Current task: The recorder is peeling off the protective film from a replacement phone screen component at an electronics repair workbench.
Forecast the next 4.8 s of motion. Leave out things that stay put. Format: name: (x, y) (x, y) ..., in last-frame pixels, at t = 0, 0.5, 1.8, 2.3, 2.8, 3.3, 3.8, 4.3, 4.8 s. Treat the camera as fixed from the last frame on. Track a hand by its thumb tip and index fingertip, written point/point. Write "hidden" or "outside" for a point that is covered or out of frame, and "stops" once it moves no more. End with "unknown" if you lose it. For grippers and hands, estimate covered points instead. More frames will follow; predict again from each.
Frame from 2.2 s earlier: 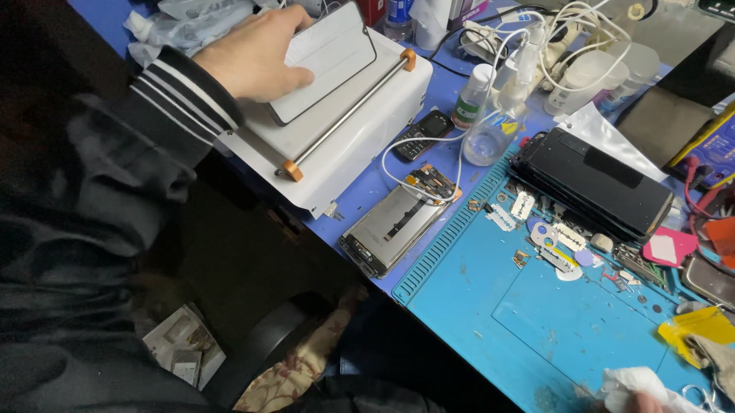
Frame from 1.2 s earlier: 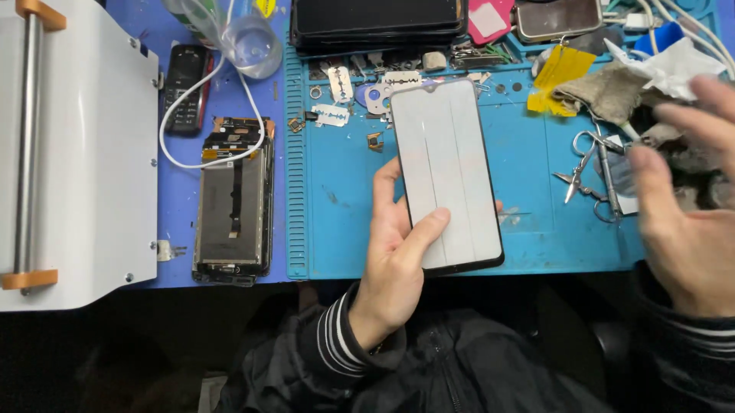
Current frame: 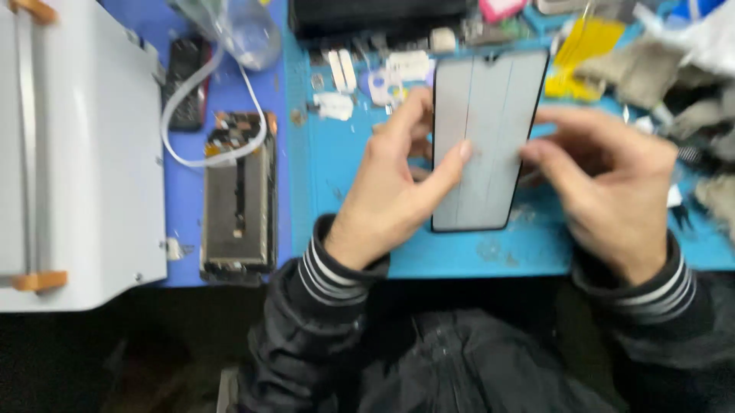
phone screen panel with black border: (485, 140) (457, 128) (463, 123) (456, 121) (459, 124) (458, 125) (457, 121) stops
left hand: (468, 130)/(463, 97) (461, 88)/(431, 31) (470, 91)/(453, 56) (458, 86)/(442, 38) (455, 89)/(440, 39) (454, 90)/(444, 37) (471, 63)/outside (501, 88)/outside (481, 101)/outside
right hand: (522, 139)/(534, 108) (520, 127)/(509, 94) (513, 70)/(505, 61) (526, 43)/(518, 9) (508, 47)/(499, 19) (523, 42)/(504, 22) (522, 45)/(521, 25) (522, 56)/(523, 30) (523, 57)/(524, 33)

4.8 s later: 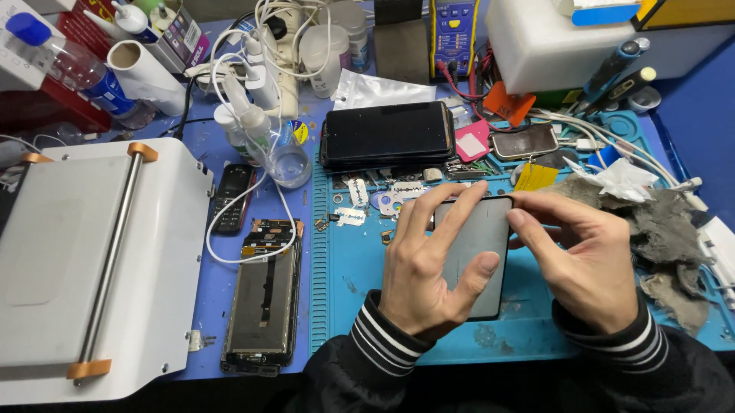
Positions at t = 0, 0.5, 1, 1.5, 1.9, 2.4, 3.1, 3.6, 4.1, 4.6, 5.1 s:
left hand: (491, 255)/(482, 185) (489, 253)/(482, 187) (489, 252)/(483, 189) (482, 253)/(480, 188) (483, 253)/(479, 188) (474, 256)/(480, 189) (481, 252)/(483, 184) stops
right hand: (512, 216)/(510, 200) (510, 210)/(506, 200) (520, 200)/(506, 200) (515, 203)/(508, 202) (513, 218)/(510, 205) (512, 222)/(508, 210) (506, 207)/(503, 211) (504, 208)/(501, 215) (511, 205)/(498, 201) (515, 213)/(502, 206) (515, 211)/(509, 210)

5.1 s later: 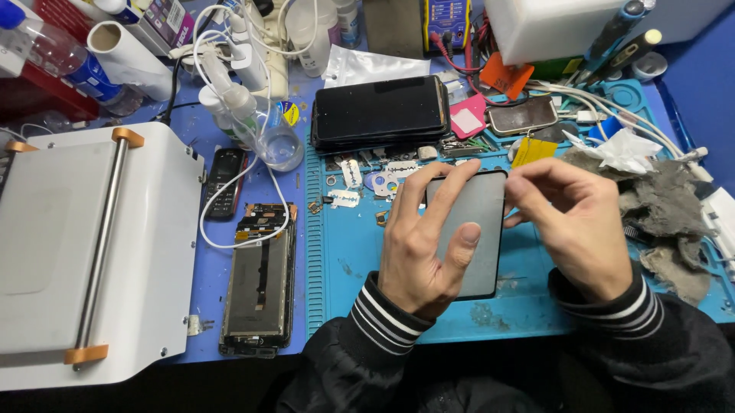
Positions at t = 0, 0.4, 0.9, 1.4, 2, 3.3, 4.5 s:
right hand: (509, 185)/(503, 183) (512, 199)/(501, 189) (516, 190)/(505, 186) (502, 196)/(497, 192) (498, 194)/(494, 187) (502, 184)/(496, 186) (513, 202)/(505, 205)

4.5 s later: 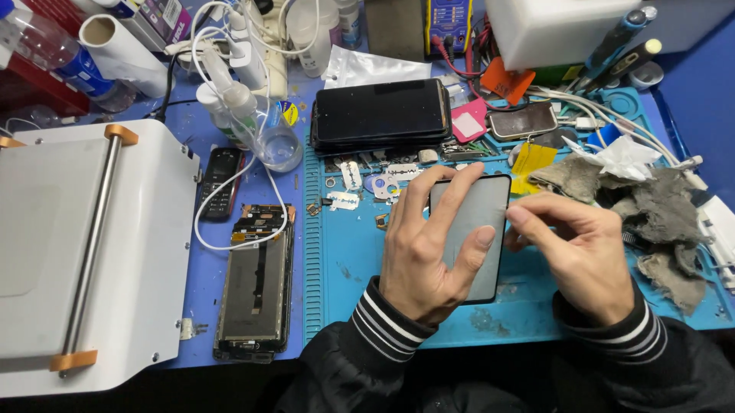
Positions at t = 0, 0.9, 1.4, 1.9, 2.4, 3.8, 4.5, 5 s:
left hand: (484, 228)/(476, 165) (485, 232)/(475, 171) (484, 230)/(476, 168) (485, 232)/(478, 169) (487, 231)/(480, 168) (466, 221)/(472, 164) (471, 226)/(472, 166) (467, 232)/(473, 171)
right hand: (514, 208)/(507, 210) (509, 208)/(508, 202) (509, 202)/(504, 199) (502, 216)/(499, 209) (503, 215)/(492, 204) (489, 217)/(478, 200) (496, 200)/(494, 207) (494, 202)/(495, 210)

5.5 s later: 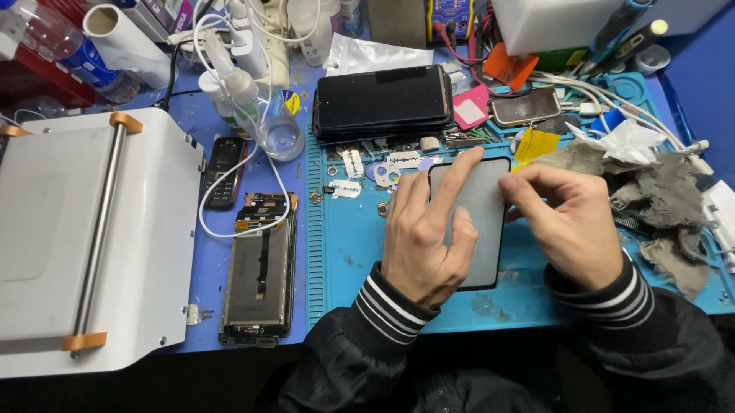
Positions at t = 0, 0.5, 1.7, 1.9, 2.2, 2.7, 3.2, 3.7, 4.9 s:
left hand: (458, 211)/(473, 148) (461, 211)/(473, 148) (471, 206)/(473, 147) (475, 205)/(475, 147) (477, 207)/(475, 149) (480, 207)/(474, 151) (479, 206)/(473, 150) (482, 206)/(476, 149) (487, 207)/(480, 152)
right hand: (503, 185)/(497, 196) (507, 185)/(500, 195) (507, 194)/(500, 190) (517, 172)/(502, 182) (504, 201)/(501, 195) (504, 199)/(503, 193) (499, 203)/(502, 193) (497, 207)/(493, 203) (500, 212)/(489, 198)

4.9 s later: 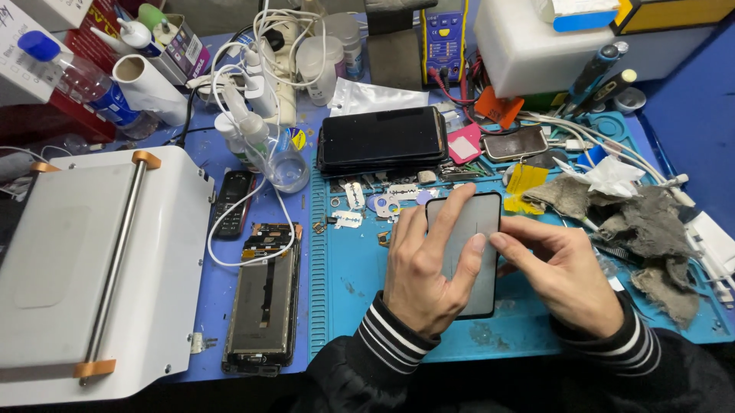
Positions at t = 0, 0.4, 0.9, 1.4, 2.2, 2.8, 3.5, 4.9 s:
left hand: (477, 237)/(469, 186) (450, 243)/(464, 185) (453, 243)/(462, 188) (456, 244)/(462, 187) (462, 242)/(469, 184) (464, 241)/(467, 184) (464, 246)/(467, 184) (469, 241)/(467, 184)

